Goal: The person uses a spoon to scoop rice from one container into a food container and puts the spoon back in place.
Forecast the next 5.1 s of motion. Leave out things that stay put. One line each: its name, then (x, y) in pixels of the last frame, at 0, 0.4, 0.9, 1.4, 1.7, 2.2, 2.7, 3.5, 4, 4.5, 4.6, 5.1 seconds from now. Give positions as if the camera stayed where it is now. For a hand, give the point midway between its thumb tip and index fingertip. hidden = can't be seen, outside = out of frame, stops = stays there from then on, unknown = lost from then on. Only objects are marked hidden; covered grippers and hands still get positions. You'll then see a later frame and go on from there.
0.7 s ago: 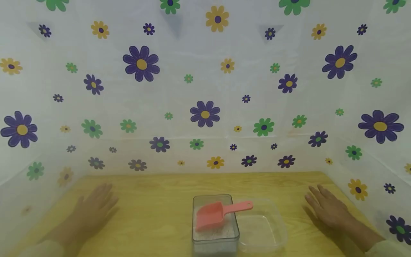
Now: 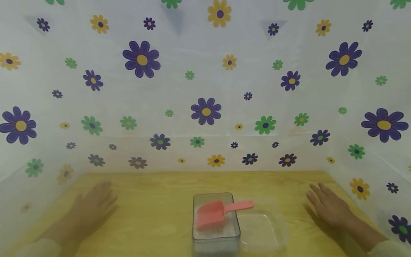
left hand: (117, 194) (121, 193) (130, 186) (144, 187) (148, 188) (152, 189) (159, 193) (171, 198) (172, 199) (179, 209) (180, 208) (185, 213)
right hand: (297, 185) (292, 179) (287, 181) (282, 178) (280, 179) (275, 180) (269, 182) (263, 183) (262, 185) (260, 190) (260, 189) (258, 187)

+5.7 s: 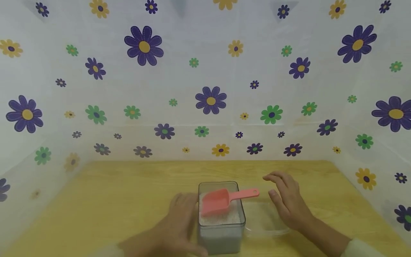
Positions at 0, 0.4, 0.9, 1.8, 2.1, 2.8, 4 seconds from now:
pink plastic scoop: (223, 200) (223, 200) (223, 200) (223, 200) (226, 204) (225, 197) (231, 192)
left hand: (203, 214) (206, 216) (209, 215) (212, 220) (211, 220) (206, 214) (207, 214)
right hand: (257, 180) (255, 183) (249, 186) (252, 181) (239, 193) (234, 190) (232, 181)

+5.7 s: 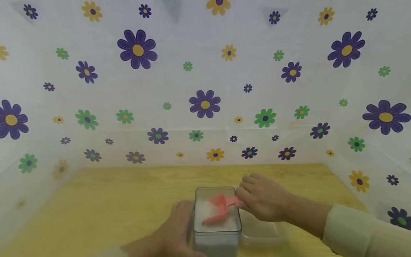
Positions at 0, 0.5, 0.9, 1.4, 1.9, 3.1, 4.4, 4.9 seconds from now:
pink plastic scoop: (223, 206) (224, 207) (226, 205) (230, 199) (243, 187) (267, 201) (274, 193) (261, 171)
right hand: (231, 198) (236, 201) (238, 198) (241, 194) (255, 184) (275, 198) (274, 190) (267, 168)

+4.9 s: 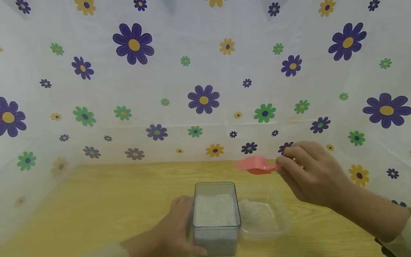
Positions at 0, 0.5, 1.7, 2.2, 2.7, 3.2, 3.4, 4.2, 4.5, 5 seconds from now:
pink plastic scoop: (260, 166) (230, 189) (218, 200) (224, 204) (228, 205) (231, 206) (230, 207) (231, 204) (232, 199) (242, 189)
right hand: (266, 164) (235, 183) (214, 194) (219, 186) (228, 185) (236, 197) (238, 200) (243, 199) (245, 194) (253, 188)

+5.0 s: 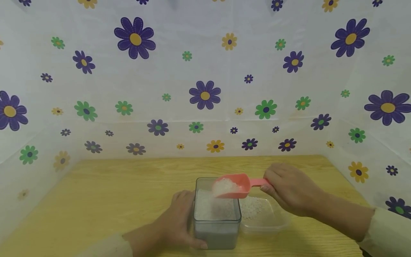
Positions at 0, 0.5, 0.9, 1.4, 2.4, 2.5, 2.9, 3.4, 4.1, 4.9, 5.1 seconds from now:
pink plastic scoop: (242, 185) (264, 178) (281, 182) (289, 190) (272, 168) (265, 165) (235, 188) (228, 191) (227, 196) (223, 196) (223, 196)
right hand: (254, 184) (273, 180) (287, 181) (294, 188) (279, 169) (272, 165) (239, 181) (230, 182) (234, 189) stops

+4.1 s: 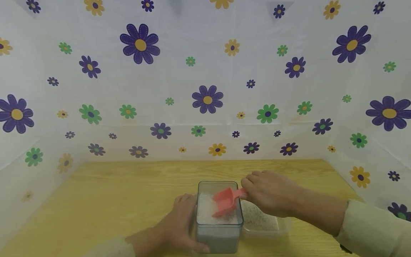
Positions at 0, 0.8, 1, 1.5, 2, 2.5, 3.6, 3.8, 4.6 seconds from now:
pink plastic scoop: (229, 199) (225, 200) (225, 199) (230, 194) (242, 184) (266, 179) (270, 207) (271, 209) (276, 185)
right hand: (236, 193) (234, 195) (234, 194) (240, 191) (252, 183) (272, 181) (275, 202) (275, 203) (279, 179)

